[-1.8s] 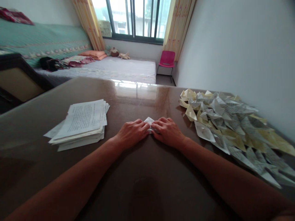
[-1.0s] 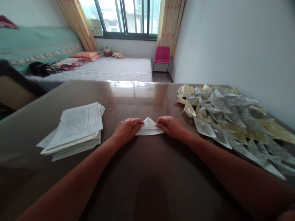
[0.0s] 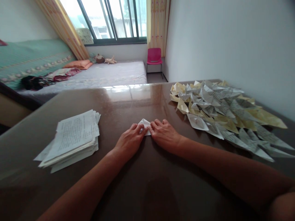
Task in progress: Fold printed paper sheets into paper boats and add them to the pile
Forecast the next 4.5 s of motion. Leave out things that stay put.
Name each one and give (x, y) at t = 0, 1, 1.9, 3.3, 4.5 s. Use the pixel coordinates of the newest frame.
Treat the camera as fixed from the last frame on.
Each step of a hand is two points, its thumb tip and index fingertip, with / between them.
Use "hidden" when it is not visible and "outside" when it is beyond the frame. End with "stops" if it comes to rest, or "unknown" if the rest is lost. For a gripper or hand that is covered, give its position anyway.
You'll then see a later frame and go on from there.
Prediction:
folded white printed paper: (145, 126) (146, 129) (146, 131) (139, 118) (143, 122)
left hand: (143, 136)/(149, 131) (139, 132)/(140, 132) (138, 132)/(140, 125) (137, 121)/(133, 116) (134, 124)/(134, 124)
right hand: (152, 133)/(150, 131) (151, 128)/(154, 125) (151, 129)/(152, 127) (144, 122)/(145, 122) (150, 122)/(153, 123)

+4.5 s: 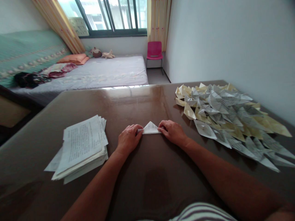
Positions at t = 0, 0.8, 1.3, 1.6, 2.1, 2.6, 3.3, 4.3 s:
left hand: (142, 130)/(142, 130) (148, 139)/(156, 134) (141, 135)/(144, 135) (147, 134)/(145, 135) (151, 135)/(153, 126) (151, 138)/(153, 135) (152, 136)/(155, 131) (148, 132)/(148, 120)
right hand: (159, 129)/(160, 129) (157, 135)/(154, 134) (160, 130)/(162, 125) (159, 132)/(160, 130) (159, 132)/(159, 133) (157, 136)/(159, 130) (159, 134)/(155, 134) (156, 130)/(154, 129)

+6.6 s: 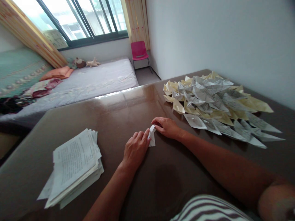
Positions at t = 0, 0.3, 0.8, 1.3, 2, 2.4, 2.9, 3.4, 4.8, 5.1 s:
folded white printed paper: (152, 136) (151, 137) (151, 136) (151, 137) (151, 136) (148, 132) (145, 132) (144, 126) (141, 124) (138, 130)
left hand: (149, 139)/(149, 130) (146, 141)/(153, 133) (147, 140)/(153, 132) (148, 141)/(153, 132) (152, 144)/(153, 133) (145, 137)/(149, 132) (142, 134)/(143, 133) (134, 130)/(137, 129) (134, 133)/(136, 126) (138, 136)/(133, 121)
right hand: (155, 126)/(153, 125) (155, 128)/(153, 124) (155, 127)/(154, 125) (157, 126)/(153, 125) (155, 128)/(150, 130) (153, 128)/(150, 130) (153, 131)/(152, 131) (155, 127)/(155, 128) (150, 126)/(156, 131) (147, 131)/(152, 137)

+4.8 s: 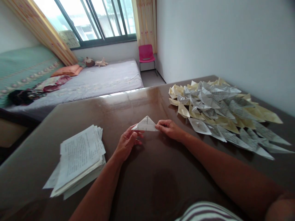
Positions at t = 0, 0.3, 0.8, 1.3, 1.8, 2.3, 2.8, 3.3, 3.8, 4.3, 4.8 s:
folded white printed paper: (147, 125) (143, 130) (146, 132) (153, 137) (153, 137) (149, 136) (152, 137) stops
left hand: (140, 132)/(141, 126) (143, 135)/(139, 120) (144, 134)/(146, 125) (148, 136)/(148, 126) (149, 138)/(149, 129) (149, 140)/(148, 127) (146, 140)/(148, 128) (143, 141)/(147, 140) (141, 140)/(147, 139) (148, 143)/(153, 133) (149, 145)/(150, 136)
right hand: (155, 127)/(161, 133) (152, 132)/(157, 138) (148, 141)/(149, 130) (151, 144)/(149, 130) (151, 142)/(148, 131) (153, 142)/(143, 129) (155, 137)/(148, 125) (159, 135)/(155, 135) (159, 136)/(156, 136) (158, 135)/(149, 130) (160, 137)/(153, 134)

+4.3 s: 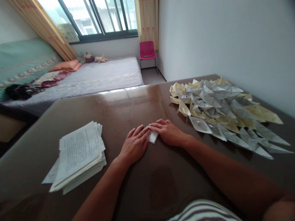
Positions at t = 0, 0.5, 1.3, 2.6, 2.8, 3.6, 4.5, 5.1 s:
left hand: (148, 140)/(153, 131) (149, 142)/(150, 133) (146, 136)/(147, 135) (142, 142)/(147, 134) (141, 143)/(145, 137) (146, 136)/(142, 129) (147, 138)/(150, 137) (144, 132)/(146, 131)
right hand: (158, 132)/(149, 128) (160, 134)/(153, 131) (156, 130)/(154, 132) (161, 135)/(157, 132) (161, 136)/(158, 134) (152, 135)/(151, 135) (155, 135)/(152, 133) (155, 129)/(154, 129)

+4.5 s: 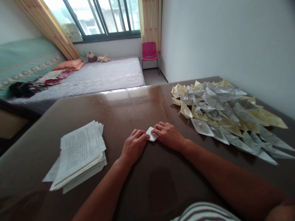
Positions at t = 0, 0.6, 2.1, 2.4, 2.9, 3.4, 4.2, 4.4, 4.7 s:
left hand: (148, 139)/(151, 138) (145, 133)/(148, 132) (143, 142)/(147, 135) (142, 143)/(147, 136) (144, 136)/(146, 131) (145, 133)/(144, 125) (148, 134)/(150, 129) (147, 133)/(150, 127) (147, 134)/(148, 127)
right hand: (156, 136)/(153, 134) (156, 130)/(156, 130) (162, 138)/(159, 134) (163, 139)/(161, 139) (155, 135)/(152, 124) (153, 137)/(148, 132) (152, 130)/(149, 129) (152, 130)/(149, 129) (151, 132)/(149, 130)

